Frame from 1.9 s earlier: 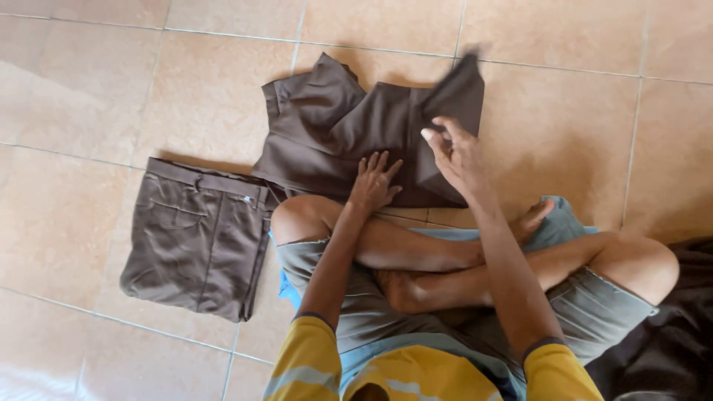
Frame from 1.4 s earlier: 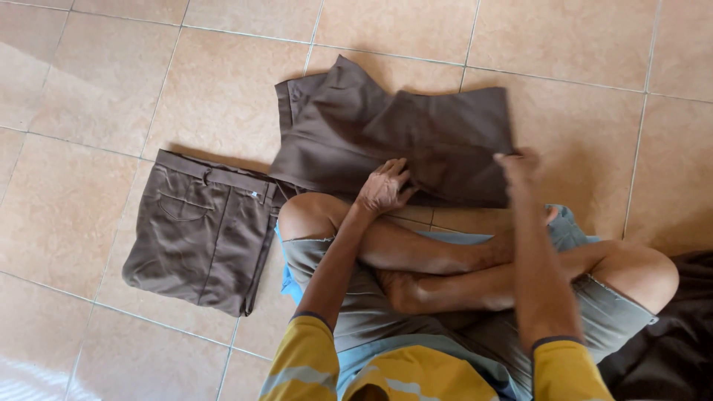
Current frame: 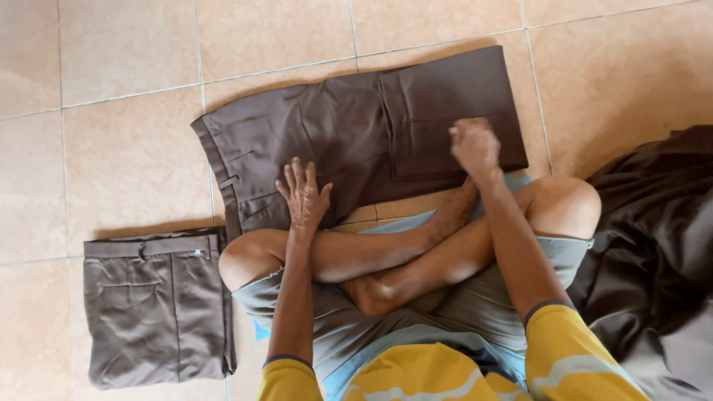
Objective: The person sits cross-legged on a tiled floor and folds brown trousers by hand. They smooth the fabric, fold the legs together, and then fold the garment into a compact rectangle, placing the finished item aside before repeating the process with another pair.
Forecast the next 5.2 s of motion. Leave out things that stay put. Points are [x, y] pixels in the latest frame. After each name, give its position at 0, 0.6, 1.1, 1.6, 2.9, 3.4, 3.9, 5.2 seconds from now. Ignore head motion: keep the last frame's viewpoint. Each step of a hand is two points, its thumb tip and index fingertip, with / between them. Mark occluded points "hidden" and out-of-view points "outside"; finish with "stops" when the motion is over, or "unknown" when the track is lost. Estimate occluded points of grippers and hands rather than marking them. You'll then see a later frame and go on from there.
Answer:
brown trousers: [359, 134] [349, 136] [350, 137] [361, 139] [352, 137] [314, 139] [342, 139] [362, 138]
left hand: [331, 188]/[311, 166] [307, 183]/[283, 160] [374, 157]/[365, 155] [379, 159]/[373, 161] [371, 164]/[365, 153] [333, 151]/[337, 157] [365, 133]/[358, 128] [320, 179]/[289, 161]
right hand: [454, 130]/[461, 123] [489, 122]/[512, 126] [486, 116]/[514, 122] [502, 119]/[515, 122] [472, 103]/[482, 93] [401, 136]/[415, 129] [469, 129]/[466, 138] [395, 136]/[415, 106]

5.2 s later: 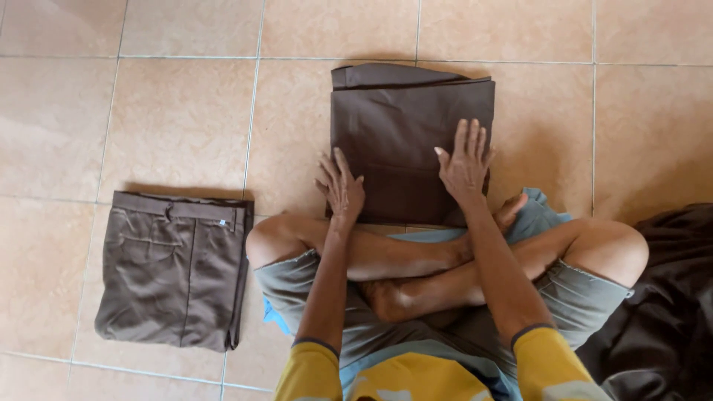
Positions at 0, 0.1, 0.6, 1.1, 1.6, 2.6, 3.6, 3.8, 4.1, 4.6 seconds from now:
brown trousers: [410, 145] [411, 140] [413, 142] [430, 145] [376, 118] [392, 140] [406, 137] [402, 140] [403, 139] [409, 135]
left hand: [359, 176]/[332, 153] [361, 177]/[342, 153] [353, 178]/[331, 174] [420, 211]/[405, 202] [406, 187]/[400, 175] [388, 208]/[367, 182] [375, 166]/[358, 145] [377, 148]/[350, 132] [365, 127]/[338, 109] [363, 119]/[332, 97]
right hand: [443, 149]/[471, 123] [441, 147]/[460, 126] [438, 148]/[460, 127] [388, 163]/[399, 150] [414, 99]/[415, 79] [461, 179]/[480, 161] [381, 221]/[380, 189] stops

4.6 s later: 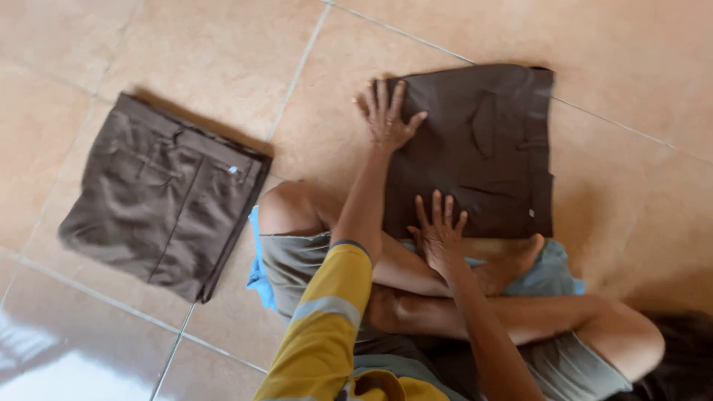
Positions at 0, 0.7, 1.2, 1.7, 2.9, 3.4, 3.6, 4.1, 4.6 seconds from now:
brown trousers: [470, 154] [452, 152] [446, 152] [451, 148] [457, 147] [452, 146] [457, 142] [457, 148] [457, 151]
left hand: [426, 117]/[404, 83] [370, 172]/[360, 141] [427, 187]/[391, 148] [428, 188]/[394, 148] [431, 181]/[396, 140] [411, 161]/[364, 130] [412, 161]/[365, 130] [429, 180]/[388, 140] [426, 184]/[391, 145]
right hand: [409, 230]/[418, 199] [418, 220]/[419, 204] [512, 194]/[519, 198] [440, 184]/[475, 159] [499, 202]/[528, 198] [451, 204]/[489, 186] [451, 203]/[488, 185] [459, 199]/[498, 184] [490, 203]/[524, 196]

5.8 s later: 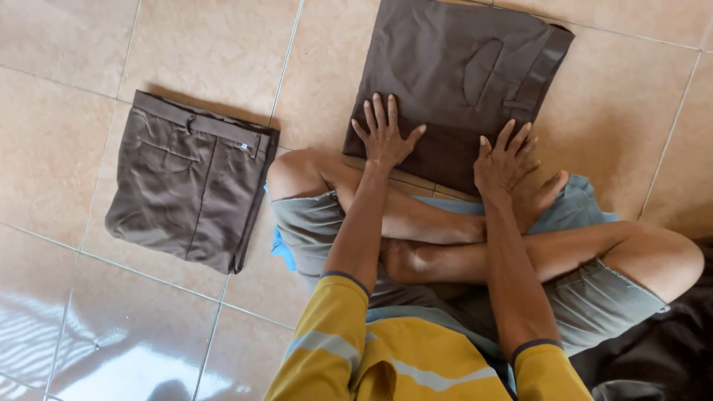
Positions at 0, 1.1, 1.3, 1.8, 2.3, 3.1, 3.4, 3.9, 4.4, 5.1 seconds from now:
left hand: [428, 128]/[391, 95] [377, 108]/[362, 99] [382, 102]/[353, 86] [407, 117]/[385, 89] [398, 115]/[385, 94] [389, 109]/[380, 97] [383, 106]/[359, 90] [384, 104]/[357, 96] [400, 108]/[385, 89] [388, 105]/[366, 96]
right hand: [484, 134]/[518, 115] [514, 130]/[540, 133] [519, 127]/[560, 122] [493, 127]/[531, 113] [496, 128]/[521, 112] [495, 129]/[515, 115] [507, 124]/[542, 116] [499, 125]/[545, 120] [497, 128]/[533, 113] [508, 124]/[539, 123]

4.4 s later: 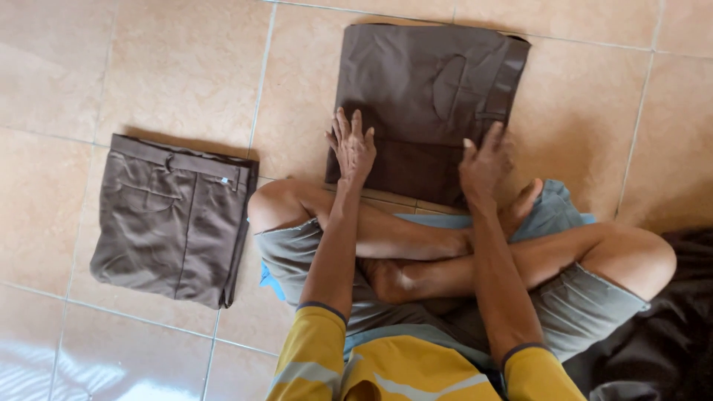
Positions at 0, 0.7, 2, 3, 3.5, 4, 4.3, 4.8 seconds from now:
brown trousers: [426, 114] [427, 111] [121, 209] [158, 230] [135, 227] [128, 218] [170, 190] [167, 217]
left hand: [372, 130]/[356, 113] [361, 127]/[338, 119] [41, 280]/[35, 293] [170, 300]/[183, 302] [181, 267]/[142, 277] [184, 259]/[147, 266] [222, 236]/[186, 238] [239, 216]/[197, 204]
right hand: [467, 142]/[500, 125] [477, 138]/[507, 134] [203, 108]/[228, 110] [212, 171]/[214, 161] [189, 197]/[182, 178] [195, 202]/[178, 164] [234, 147]/[225, 120] [350, 146]/[357, 106]

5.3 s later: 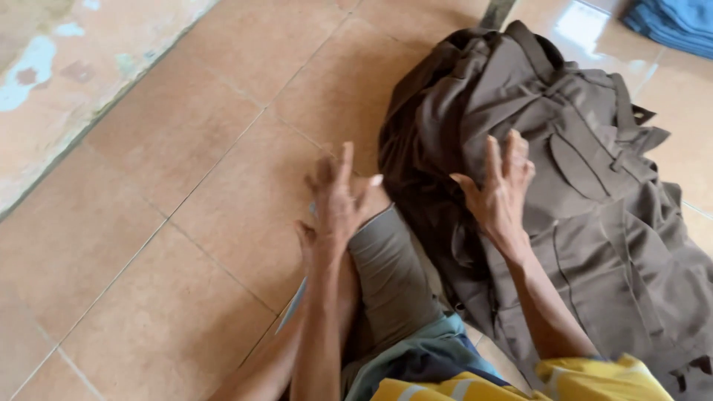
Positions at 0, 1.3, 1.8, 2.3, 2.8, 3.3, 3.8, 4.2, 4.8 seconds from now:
brown trousers: [579, 212] [532, 184] [553, 246] [492, 173] [362, 158] [334, 147] [332, 153] [350, 154] [360, 156]
left hand: [377, 180]/[346, 143] [402, 199]/[397, 190] [449, 224]/[433, 210] [385, 155]/[370, 138] [352, 189]/[310, 174] [326, 183]/[289, 177] [396, 213]/[392, 193] [296, 171]/[298, 170] [328, 162]/[321, 158]
right hand: [451, 180]/[491, 139] [405, 257]/[406, 228] [534, 275]/[602, 245] [526, 222]/[546, 213] [397, 208]/[413, 169] [364, 179]/[370, 169] [342, 146]/[361, 134] [373, 188]/[390, 172] [386, 185]/[383, 169]

